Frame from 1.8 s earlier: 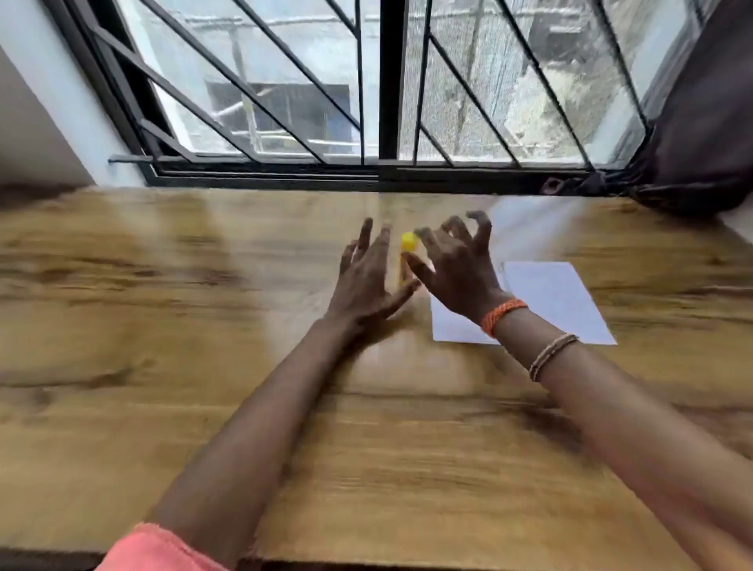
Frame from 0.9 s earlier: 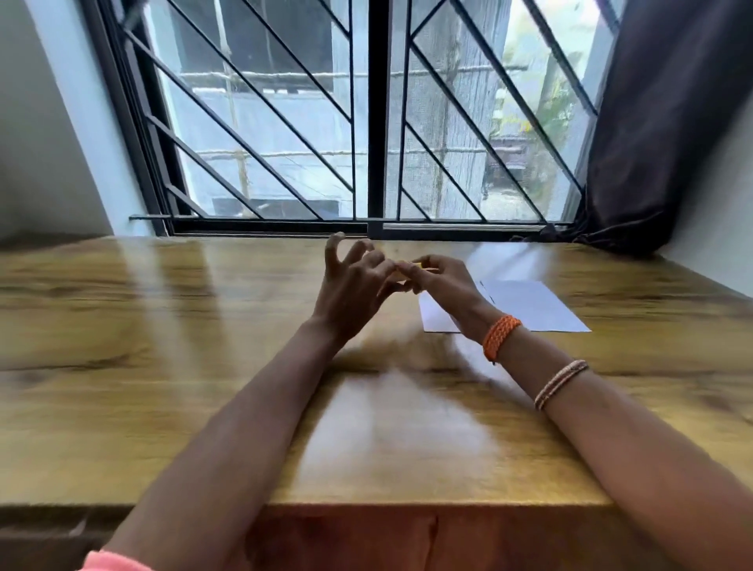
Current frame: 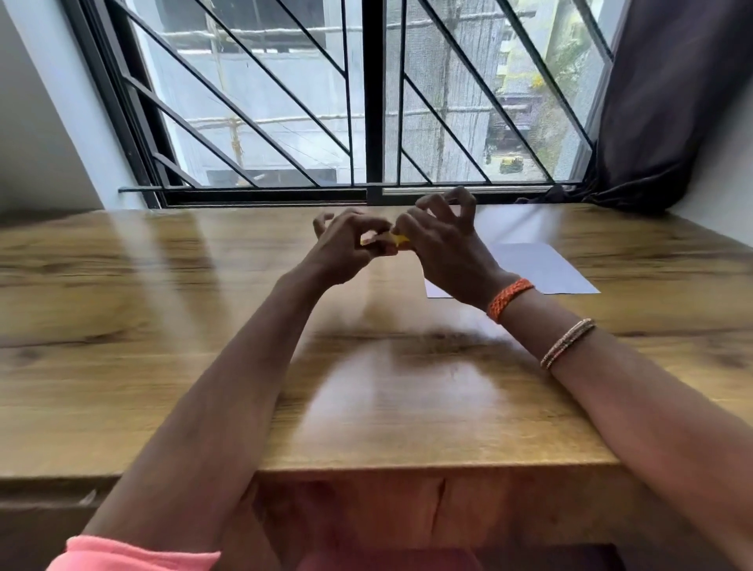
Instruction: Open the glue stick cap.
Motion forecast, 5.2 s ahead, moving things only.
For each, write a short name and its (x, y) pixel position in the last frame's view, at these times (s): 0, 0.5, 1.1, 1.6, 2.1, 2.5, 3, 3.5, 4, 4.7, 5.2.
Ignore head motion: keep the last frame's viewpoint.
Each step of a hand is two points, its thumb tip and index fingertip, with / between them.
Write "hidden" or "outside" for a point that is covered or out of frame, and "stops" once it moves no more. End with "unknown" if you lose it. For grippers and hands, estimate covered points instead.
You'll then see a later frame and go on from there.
white glue stick with yellow base: (381, 239) (397, 236) (382, 246) (372, 245) (351, 228) (334, 227) (330, 226) (335, 204) (363, 198) (366, 185) (363, 188)
yellow glue stick cap: (400, 240) (421, 228) (397, 243) (402, 237) (378, 233) (358, 241) (349, 269) (339, 274) stops
left hand: (397, 241)/(396, 228) (405, 238)/(400, 232) (396, 246)/(396, 243) (385, 248)/(384, 236) (348, 231)/(353, 235) (342, 221)/(338, 223) (342, 216)/(339, 224) (341, 183)/(350, 212) (367, 173)/(376, 195) (361, 177)/(374, 175) (359, 180)/(372, 178)
right hand: (415, 233)/(400, 228) (405, 226)/(415, 226) (431, 228)/(400, 239) (389, 237)/(397, 242) (368, 240)/(374, 216) (350, 244)/(354, 230) (346, 270)/(345, 235) (348, 241)/(355, 213) (374, 208)/(385, 193) (382, 199)/(391, 184) (375, 193)/(385, 197)

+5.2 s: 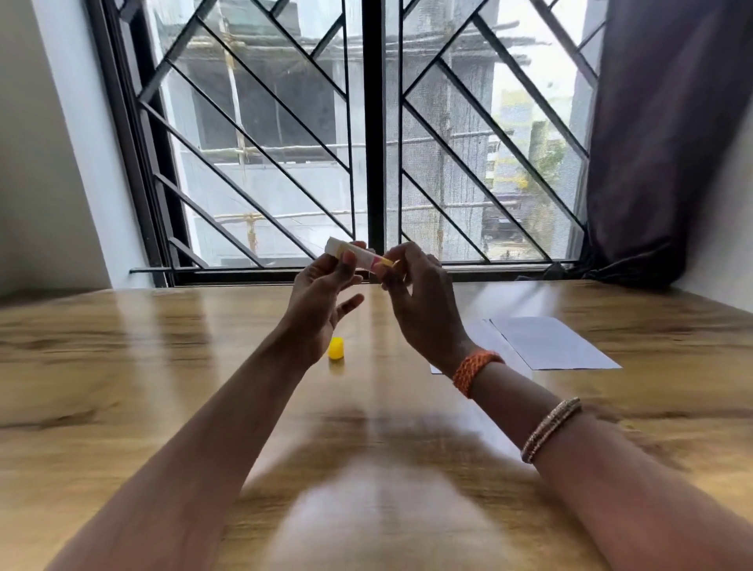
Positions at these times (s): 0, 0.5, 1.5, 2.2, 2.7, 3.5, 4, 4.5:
right hand: (372, 262)/(383, 266) (386, 274)/(386, 291) (365, 284)/(381, 255) (370, 292)/(386, 256) (391, 264)/(386, 281) (381, 267)/(387, 264) (372, 292)/(394, 255) (370, 283)/(393, 276)

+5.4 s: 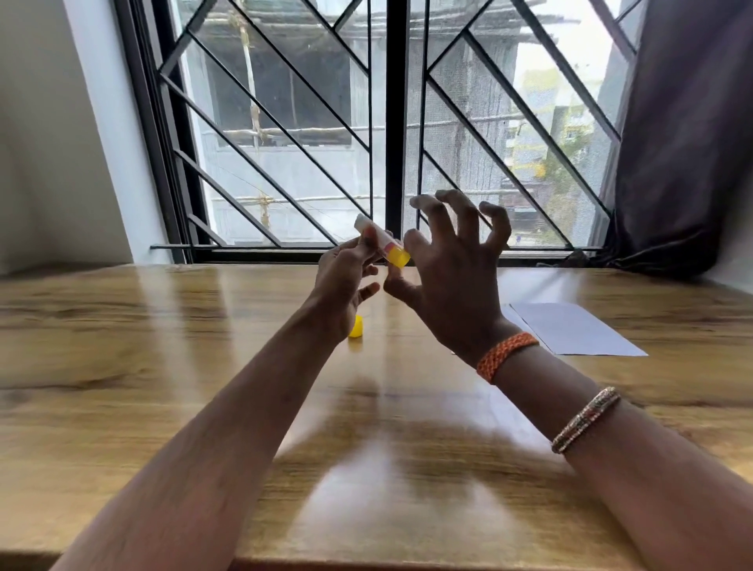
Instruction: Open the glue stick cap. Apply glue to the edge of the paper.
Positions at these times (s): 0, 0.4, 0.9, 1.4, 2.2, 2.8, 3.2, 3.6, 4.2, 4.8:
white glue stick with yellow base: (382, 241) (385, 239) (389, 235) (387, 232) (391, 235) (386, 233) (387, 233) (392, 236) (486, 240) (580, 259)
left hand: (378, 226)/(395, 241) (380, 228)/(397, 233) (392, 219)/(395, 227) (386, 228)/(390, 228) (389, 233)/(403, 236) (388, 231)/(402, 229) (392, 230)/(402, 228) (404, 239)/(414, 238) (470, 312)/(461, 296) (514, 302)/(482, 288)
right hand: (385, 262)/(412, 252) (392, 250)/(408, 239) (415, 252)/(416, 238) (398, 261)/(412, 241) (428, 232)/(412, 277) (422, 234)/(409, 273) (413, 252)/(411, 258) (400, 247)/(399, 238) (482, 235)/(474, 235) (564, 246)/(576, 258)

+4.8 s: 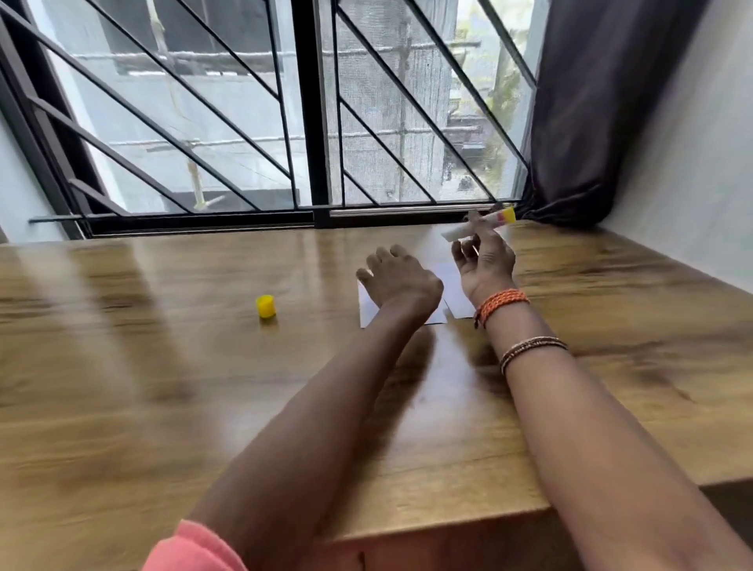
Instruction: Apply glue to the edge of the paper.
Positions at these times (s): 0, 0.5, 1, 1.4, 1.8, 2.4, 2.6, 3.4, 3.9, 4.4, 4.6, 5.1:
white glue stick with yellow base: (479, 225) (438, 237) (352, 265) (337, 269) (336, 271) (332, 284) (334, 283) (348, 280) (379, 279) (414, 276) (426, 276) (438, 275)
white paper sheet: (400, 297) (367, 306) (362, 333) (353, 332) (367, 331) stops
left hand: (421, 269)/(393, 255) (394, 300)/(380, 289) (353, 335)/(359, 332) (312, 352)/(317, 325) (325, 341)/(317, 328) (322, 350)/(322, 327) (322, 351)/(322, 328) (323, 350)/(320, 330) (323, 351)/(323, 334) (323, 353)/(321, 338) (322, 351)/(319, 336) (322, 346)/(336, 333)
right hand: (465, 212)/(475, 224) (428, 227)/(433, 238) (337, 269)/(346, 273) (318, 281)/(333, 276) (316, 283)/(327, 276) (311, 291)/(322, 286) (319, 292)/(326, 287) (334, 293)/(341, 287) (364, 285)/(363, 279) (397, 282)/(404, 282) (409, 281)/(417, 281) (423, 281)/(429, 281)

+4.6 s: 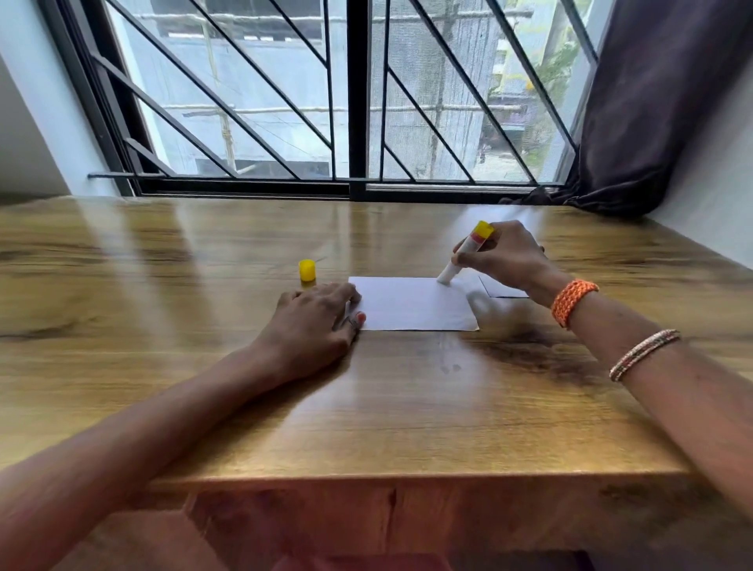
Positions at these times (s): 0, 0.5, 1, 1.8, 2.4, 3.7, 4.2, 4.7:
white glue stick with yellow base: (466, 252) (478, 252) (479, 255) (504, 284) (504, 292) (509, 234) stops
left hand: (363, 313)/(358, 301) (363, 309)/(375, 299) (429, 304)/(440, 300) (434, 298)/(443, 290) (431, 295)/(441, 285) (448, 279)/(452, 277) (448, 280)/(458, 278) (444, 280)/(453, 275)
right hand: (449, 255)/(456, 256) (463, 257)/(468, 257) (462, 254)/(469, 259) (488, 282)/(489, 291) (492, 291)/(499, 297) (499, 228)/(505, 235) stops

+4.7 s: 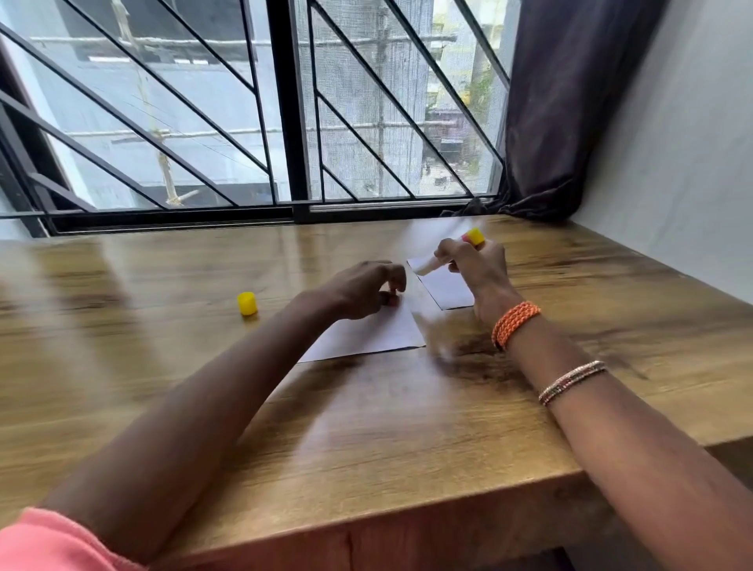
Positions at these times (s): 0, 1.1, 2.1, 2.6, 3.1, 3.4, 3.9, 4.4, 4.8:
white glue stick with yellow base: (451, 252) (442, 243) (410, 266) (409, 271) (408, 286) (406, 300) (404, 315) (403, 324) (388, 321)
white paper sheet: (359, 327) (375, 309) (347, 323) stops
left hand: (393, 298)/(400, 292) (347, 269)/(357, 262) (339, 277)/(351, 254) (366, 302)/(373, 292) (364, 303)/(372, 292) (364, 303)/(370, 292) (364, 301)/(371, 291) (352, 304)/(357, 280) (356, 307)/(364, 298)
right hand: (437, 247)/(443, 253) (428, 245)/(433, 245) (399, 272)/(403, 271) (399, 271)/(406, 275) (395, 286)/(406, 293) (391, 299)/(402, 307) (386, 320)/(398, 323) (386, 332)/(393, 334) (373, 331)/(382, 334)

